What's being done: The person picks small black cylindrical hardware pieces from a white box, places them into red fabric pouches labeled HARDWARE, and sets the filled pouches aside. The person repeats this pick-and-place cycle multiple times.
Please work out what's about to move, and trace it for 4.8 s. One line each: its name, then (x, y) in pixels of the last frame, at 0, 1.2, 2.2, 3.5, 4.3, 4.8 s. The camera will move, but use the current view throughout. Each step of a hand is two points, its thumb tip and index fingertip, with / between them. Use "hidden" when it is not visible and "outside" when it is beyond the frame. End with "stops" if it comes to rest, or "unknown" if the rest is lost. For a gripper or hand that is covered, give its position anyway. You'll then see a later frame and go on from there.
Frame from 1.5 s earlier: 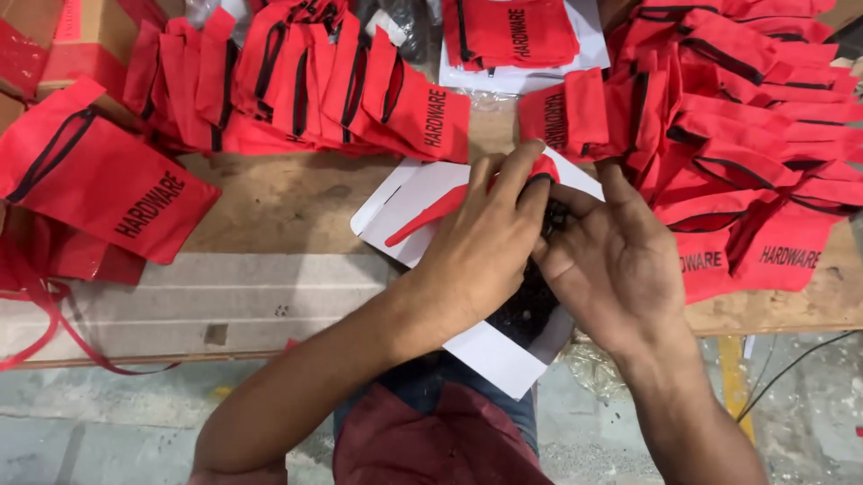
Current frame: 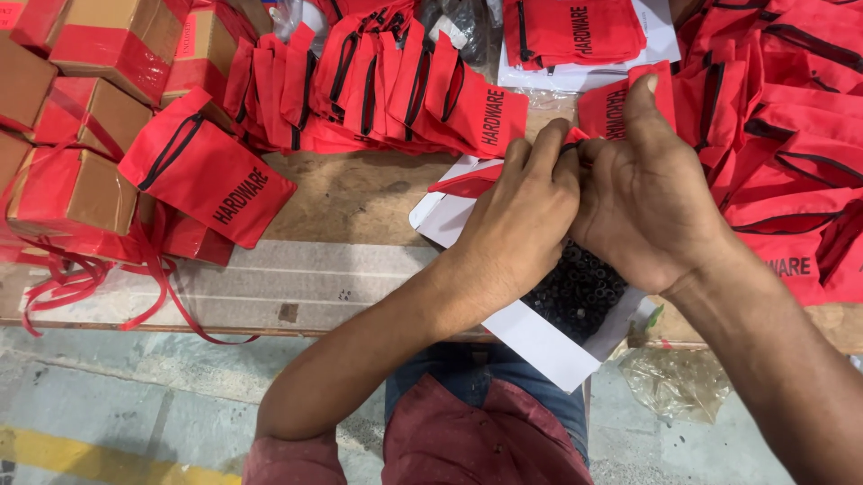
red HARDWARE zipper pouch: (492, 175) (453, 197) (366, 213) (214, 200) (220, 191) (223, 179)
left hand: (543, 221)/(568, 154) (527, 196)/(531, 161) (359, 263)/(313, 213) (243, 238)/(182, 207) (237, 227)/(186, 206) (242, 207)/(186, 196)
right hand: (654, 75)/(518, 142) (579, 102)/(520, 150) (418, 178)/(408, 170) (495, 213)/(486, 195) (505, 220)/(494, 205) (573, 205)/(559, 190)

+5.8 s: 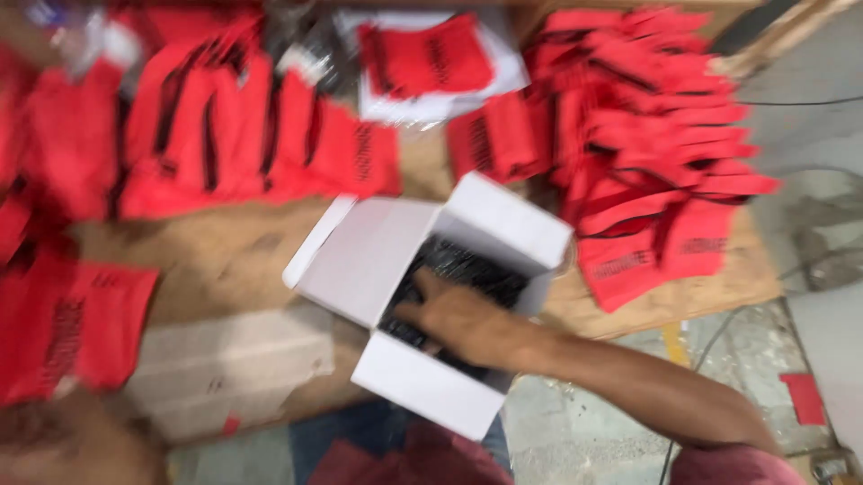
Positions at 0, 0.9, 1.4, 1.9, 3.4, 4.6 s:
handful of small black cylindrical hardware pieces: hidden hidden hidden hidden (465, 294) (433, 280)
right hand: (428, 340)/(396, 311) (425, 314)/(415, 311) (438, 309)/(414, 299) (441, 302)/(415, 294) (477, 273)/(456, 271) (505, 259)/(488, 244)

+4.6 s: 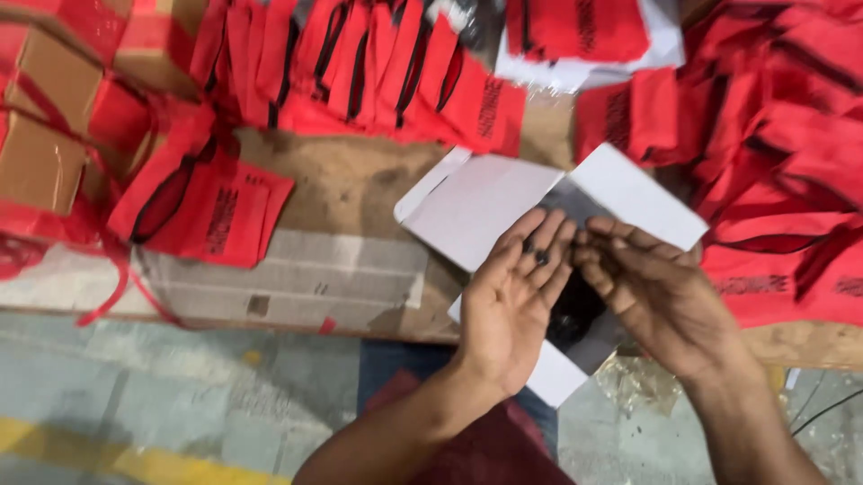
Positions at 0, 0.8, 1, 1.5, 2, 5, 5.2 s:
handful of small black cylindrical hardware pieces: (535, 252) (548, 260) (557, 262) (566, 264) (569, 265) (510, 231) (523, 231)
left hand: (509, 248)/(534, 216) (525, 243)/(560, 226) (534, 247)/(570, 226) (532, 246)/(573, 226) (535, 249)/(575, 226) (480, 218)/(513, 201) (490, 234)/(523, 204)
right hand: (617, 246)/(599, 227) (657, 231)/(599, 244) (630, 233)/(582, 241) (645, 265)/(622, 202) (643, 248)/(651, 173) unknown

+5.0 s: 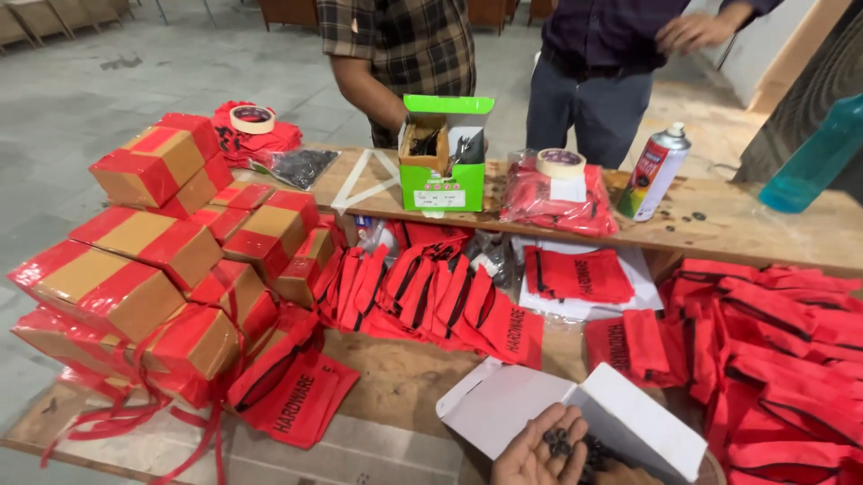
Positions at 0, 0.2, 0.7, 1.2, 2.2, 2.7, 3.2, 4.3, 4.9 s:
handful of small black cylindrical hardware pieces: (557, 442) (565, 437) (614, 410) outside outside outside outside (601, 468) (600, 469)
left hand: (528, 424)/(557, 413) (535, 435)/(564, 413) (583, 395)/(611, 385) (533, 463)/(566, 453) (592, 467)/(631, 455) (595, 471)/(637, 461) (595, 472)/(636, 460) (562, 453)/(597, 435) (561, 455)/(597, 436)

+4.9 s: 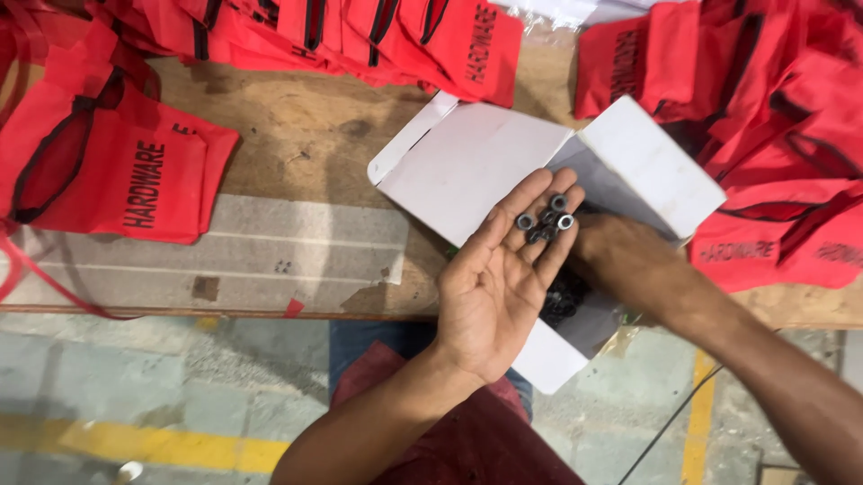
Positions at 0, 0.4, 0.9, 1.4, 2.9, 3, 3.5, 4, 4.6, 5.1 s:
left hand: (494, 210)/(544, 174) (496, 208)/(548, 175) (485, 207)/(554, 174) (476, 202)/(557, 177) (471, 198)/(553, 173) (469, 198)/(555, 173) (468, 200)/(553, 174) (470, 199)/(554, 173) (483, 198)/(565, 175) (674, 282)/(673, 243)
right hand: (576, 262)/(573, 255) (582, 263)/(579, 242) (578, 292)/(542, 257) (579, 258)/(553, 221) (596, 271)/(556, 227) (605, 264)/(570, 220) (606, 261)/(573, 218) (602, 237)/(591, 200) (659, 217)/(631, 186) (596, 232)/(560, 215)

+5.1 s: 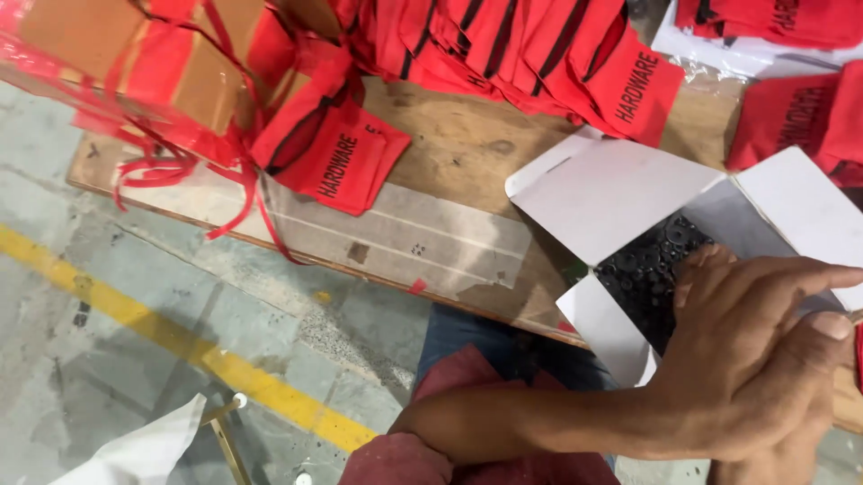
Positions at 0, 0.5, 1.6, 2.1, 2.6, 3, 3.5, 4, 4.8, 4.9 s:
red HARDWARE zipper pouch: (782, 16) (782, 16) outside (788, 23) outside outside (752, 440) (760, 380) (490, 426) (520, 433)
left hand: (814, 328)/(819, 294) (546, 268)/(553, 239) (494, 258)/(491, 245) (463, 221)/(454, 193) (858, 245)/(800, 102) (651, 170)/(685, 138) (624, 166)/(633, 96) (602, 161)/(649, 95) (589, 205)/(543, 100) (588, 208)/(552, 103)
right hand: (727, 277)/(686, 256) (837, 73)/(803, 96) (698, 12)/outside unknown

